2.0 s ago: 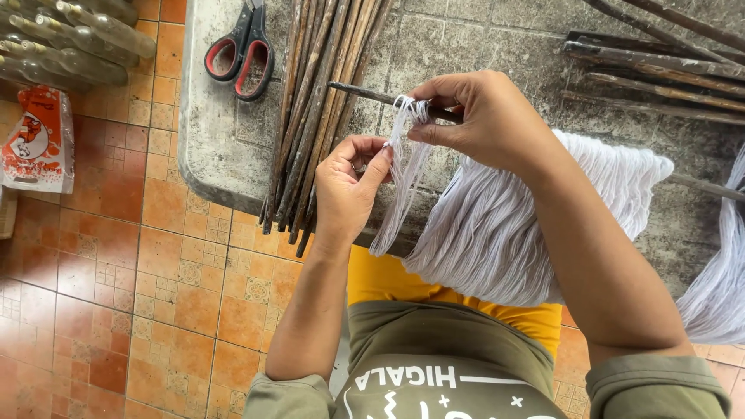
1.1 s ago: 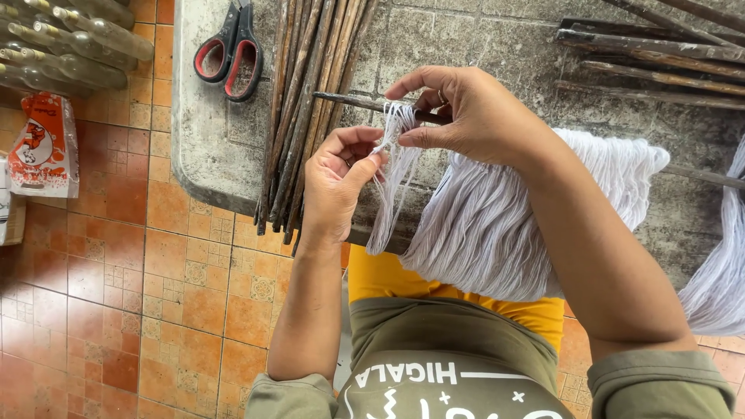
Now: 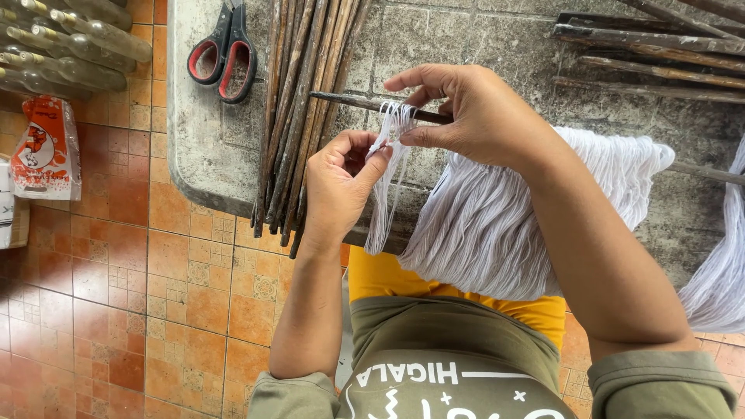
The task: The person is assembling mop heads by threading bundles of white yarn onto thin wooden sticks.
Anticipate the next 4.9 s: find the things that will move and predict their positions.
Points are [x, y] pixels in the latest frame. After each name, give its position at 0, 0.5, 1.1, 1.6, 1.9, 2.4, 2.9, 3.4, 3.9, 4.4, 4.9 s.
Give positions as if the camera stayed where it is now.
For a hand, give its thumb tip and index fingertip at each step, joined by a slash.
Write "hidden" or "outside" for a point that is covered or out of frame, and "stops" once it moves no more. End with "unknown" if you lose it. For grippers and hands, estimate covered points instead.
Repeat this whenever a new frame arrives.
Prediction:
wooden stick loaded with white yarn: [530, 189] [531, 188] [532, 188] [534, 188] [533, 189] [535, 190] [534, 190] [529, 184] [510, 212] [508, 201] [505, 197]
thin wooden stick: hidden hidden hidden hidden hidden hidden hidden hidden [393, 25] [206, 162] [150, 267]
small white yarn bundle: [388, 177] [388, 176] [387, 176] [389, 176] [388, 176] [391, 176] [391, 176] [387, 180] [380, 196] [376, 192] [380, 186]
left hand: [391, 150]/[386, 146] [394, 145]/[378, 146] [397, 152]/[389, 131] [399, 150]/[390, 149] [402, 147]/[398, 139] [388, 145]/[380, 146] [404, 153]/[403, 144] [341, 124]/[341, 97] [379, 86]/[351, 84] [230, 247]/[224, 190] [230, 223]/[220, 200]
right hand: [402, 142]/[387, 95] [406, 140]/[388, 99] [408, 139]/[389, 94] [413, 145]/[394, 97] [413, 143]/[393, 98] [415, 144]/[395, 93] [415, 142]/[396, 92] [437, 147]/[446, 128] [441, 168]/[436, 144] [439, 153]/[425, 130] [440, 140]/[403, 114]

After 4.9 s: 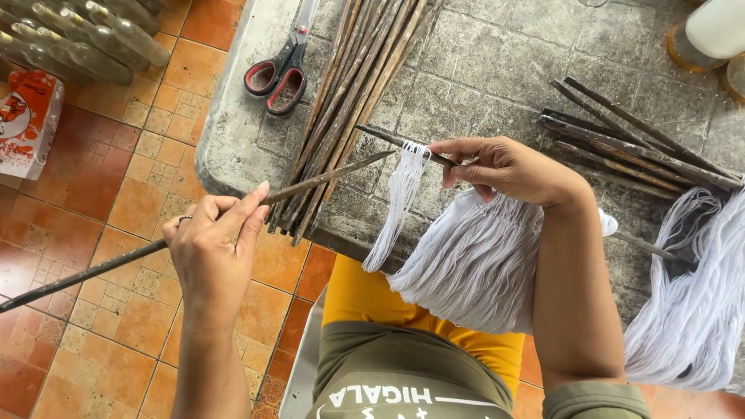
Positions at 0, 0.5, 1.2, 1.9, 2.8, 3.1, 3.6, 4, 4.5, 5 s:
wooden stick loaded with white yarn: [498, 227] [500, 227] [509, 255] [488, 321] [523, 253] stops
thin wooden stick: [186, 233] [208, 224] [386, 181] [721, 152] outside outside outside [726, 181] hidden hidden
small white yarn bundle: [398, 204] [403, 206] [397, 215] hidden outside outside outside [723, 288] hidden hidden
bunch of dark sticks with yarn: [687, 175] [687, 175] [687, 175] [687, 175] [687, 175] [687, 175] [687, 175] [684, 193] [683, 183] [698, 183]
left hand: [263, 210]/[263, 188] [304, 203]/[310, 176] [388, 176]/[386, 174] outside outside outside outside [665, 205]/[690, 157] [716, 267]/[707, 231] [695, 271]/[707, 278]
right hand: [454, 175]/[426, 152] [455, 174]/[429, 153] [441, 188]/[410, 165] [432, 195]/[414, 185] [701, 296]/[696, 275] outside outside outside outside outside

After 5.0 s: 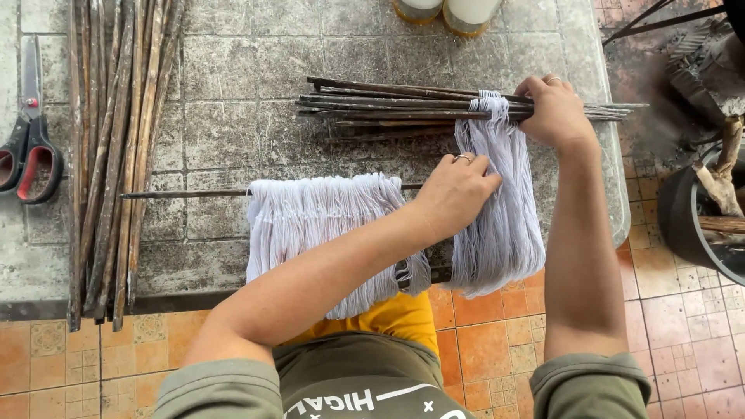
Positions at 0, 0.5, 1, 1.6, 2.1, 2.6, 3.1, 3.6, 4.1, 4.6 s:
wooden stick loaded with white yarn: [329, 221] [329, 221] [316, 240] [295, 277] [308, 260] [290, 239] [289, 237] [288, 238] [287, 240] [299, 237]
small white yarn bundle: hidden hidden hidden hidden hidden hidden [225, 220] [219, 225] [221, 234] [206, 258]
left hand: [475, 184]/[487, 186] [440, 256]/[449, 271] [216, 238]/[204, 237] [192, 286]/[189, 274] [212, 247]/[209, 246] [202, 193]/[196, 194] [225, 207]/[227, 203] [231, 210]/[232, 209] [217, 209]/[217, 209] [212, 321]/[245, 318]
right hand: [523, 118]/[516, 98] [523, 126]/[517, 95] [438, 146]/[428, 156] [369, 272]/[389, 270] [407, 258]/[380, 207] [232, 200]/[231, 189] [237, 204]/[221, 181] [232, 210]/[220, 185] [234, 211]/[219, 191] [224, 199]/[214, 187]

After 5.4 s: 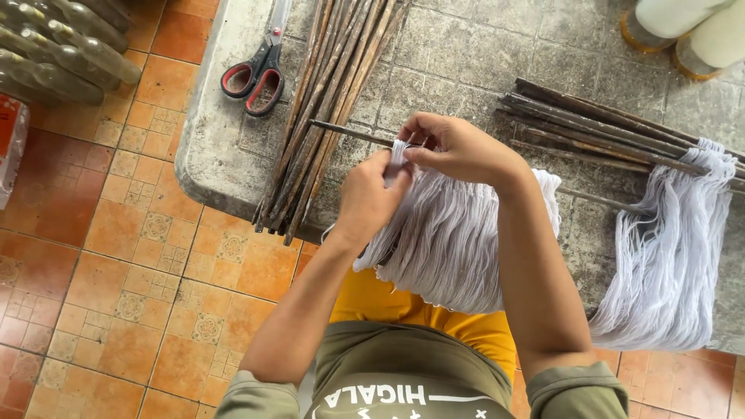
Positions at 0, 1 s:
left hand: [410, 174]/[400, 174] [374, 204]/[372, 197]
right hand: [405, 162]/[402, 149] [437, 176]/[426, 158]

